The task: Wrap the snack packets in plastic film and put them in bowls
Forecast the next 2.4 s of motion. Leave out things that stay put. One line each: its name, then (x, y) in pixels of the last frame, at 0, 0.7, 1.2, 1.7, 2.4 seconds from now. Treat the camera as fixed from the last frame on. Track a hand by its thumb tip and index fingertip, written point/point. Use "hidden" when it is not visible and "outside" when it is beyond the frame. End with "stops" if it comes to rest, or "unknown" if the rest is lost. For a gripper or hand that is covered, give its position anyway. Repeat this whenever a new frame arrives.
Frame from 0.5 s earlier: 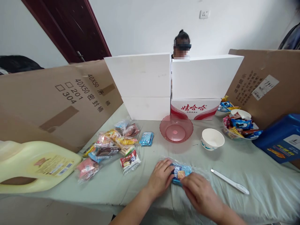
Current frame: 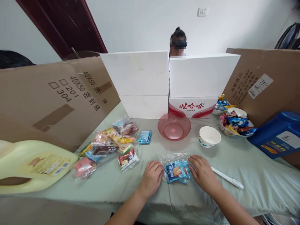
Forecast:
bunch of blue snack packets: (177, 171) (177, 171) (178, 171) (178, 131) (174, 130)
clear plastic film: (177, 167) (181, 183) (183, 192) (184, 180) (175, 180)
left hand: (162, 170)/(166, 169) (167, 199)/(168, 196) (173, 182)/(172, 166) (174, 191)/(169, 165) (165, 169)/(169, 168)
right hand: (190, 166)/(187, 159) (193, 194)/(194, 197) (179, 173)/(181, 163) (184, 131)/(185, 129) (180, 175)/(177, 166)

